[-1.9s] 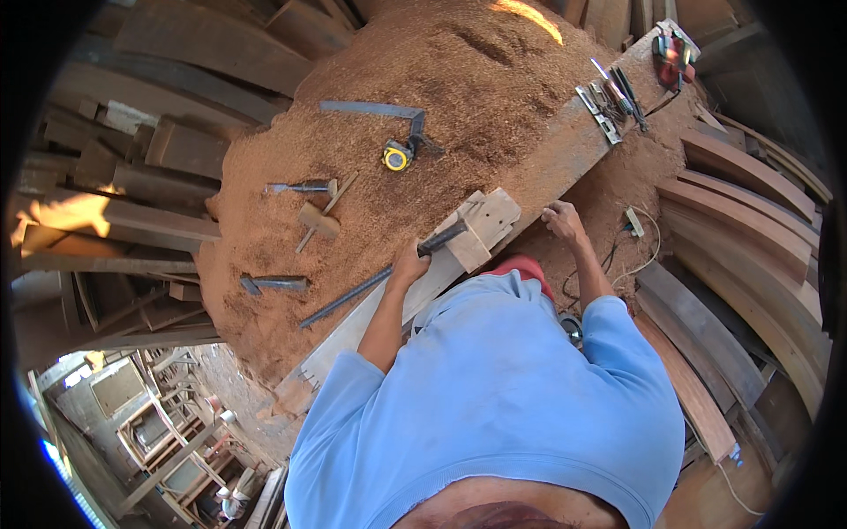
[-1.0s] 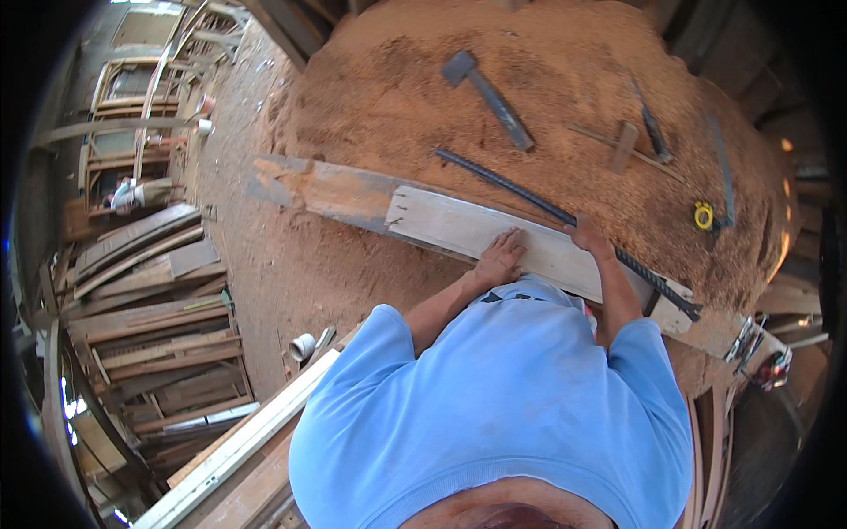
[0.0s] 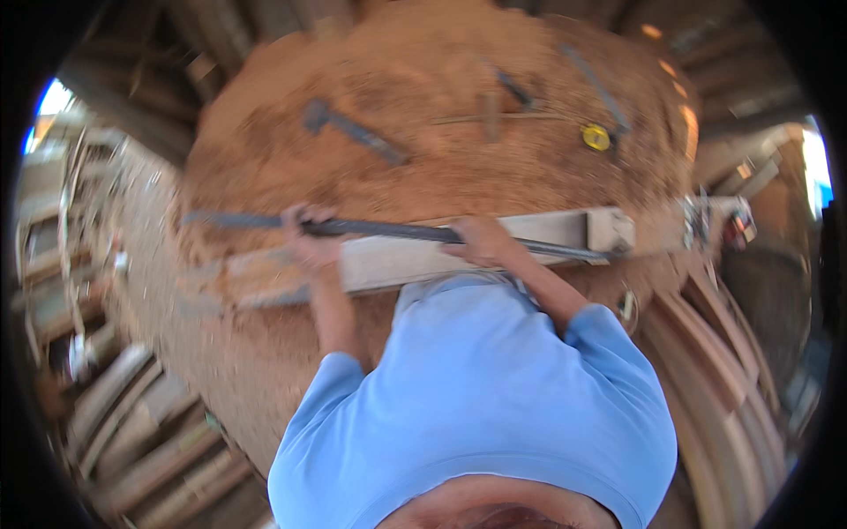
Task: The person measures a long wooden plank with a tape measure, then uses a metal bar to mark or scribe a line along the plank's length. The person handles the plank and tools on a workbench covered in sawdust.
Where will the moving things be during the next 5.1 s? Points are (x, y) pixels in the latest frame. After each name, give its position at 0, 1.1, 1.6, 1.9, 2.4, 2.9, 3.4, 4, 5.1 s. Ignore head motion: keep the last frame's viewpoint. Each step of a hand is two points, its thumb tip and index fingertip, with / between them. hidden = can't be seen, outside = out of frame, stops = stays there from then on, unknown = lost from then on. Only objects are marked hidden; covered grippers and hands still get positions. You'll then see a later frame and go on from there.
long dark metal crowbar: (430, 233) (606, 228) (630, 235) (632, 233) (675, 346) (739, 365) (661, 375) (632, 356) (438, 284)
left hand: (290, 210)/(298, 218) (739, 199)/(721, 194) unknown
right hand: (443, 251)/(457, 237) (556, 217)/(566, 211) (570, 219)/(584, 218) (580, 219)/(592, 216) (585, 236)/(614, 216) (590, 234)/(608, 225) (580, 274)/(578, 221) (540, 348)/(563, 322) (388, 287)/(388, 275)

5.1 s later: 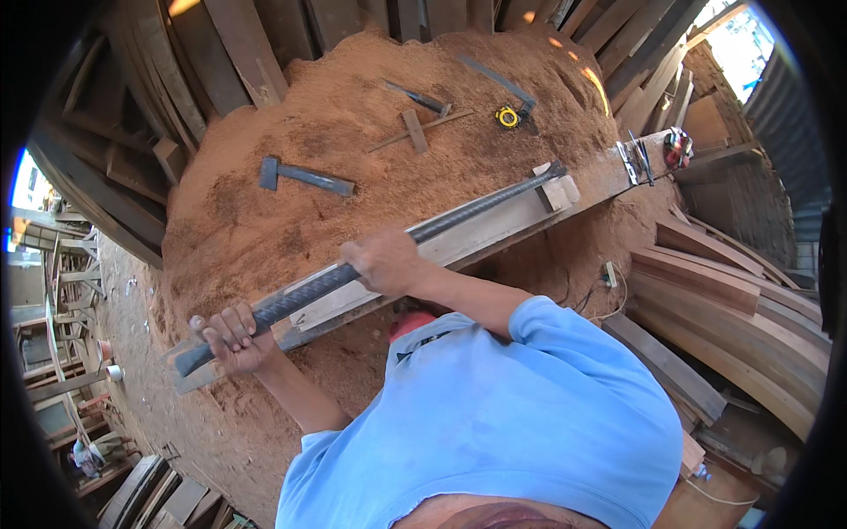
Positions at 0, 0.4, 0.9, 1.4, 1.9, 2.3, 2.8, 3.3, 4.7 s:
long dark metal crowbar: (397, 243) (408, 268) (428, 275) (438, 272) (439, 271) (435, 271) (436, 270) (460, 231) (460, 216)
left hand: (207, 330)/(212, 329) (281, 338)/(283, 342) (315, 356)/(317, 359) (328, 367)/(328, 368) (340, 356)/(343, 357) (354, 342)/(360, 342) (357, 326)/(364, 330) (497, 208)/(483, 193) (477, 196)/(469, 204)
right hand: (357, 270)/(354, 258) (373, 304)/(371, 292) (464, 197)/(466, 192) (548, 159)/(549, 146) (541, 147)/(541, 143) (536, 144)/(538, 146) (532, 147)/(531, 149) (534, 138)/(535, 142) (535, 97)/(530, 98)

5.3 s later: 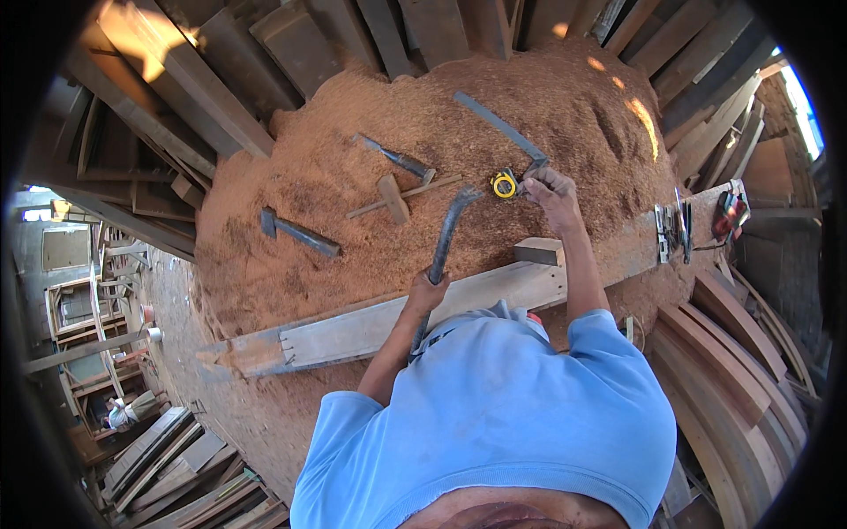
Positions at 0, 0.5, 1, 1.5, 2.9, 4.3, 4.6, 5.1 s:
long dark metal crowbar: (426, 302) (430, 300) (427, 299) (419, 305) (437, 308) (442, 328) (431, 331) (370, 339)
small wooden block: (539, 251) (539, 251) (539, 251) (539, 251) (525, 282) (534, 290) stops
left hand: (450, 275)/(442, 282) (454, 273)/(444, 277) (448, 273)/(437, 282) (440, 273)/(427, 282) (471, 283)/(457, 285) (377, 373)/(385, 371) (337, 381)/(349, 387) (210, 384)/(226, 376)
right hand: (527, 182)/(526, 181) (559, 181)/(554, 183) (626, 254)/(626, 254) (645, 242)/(653, 238) (535, 302)/(538, 301) (495, 290)/(498, 276) (490, 291)/(483, 281) (453, 310)/(459, 300)

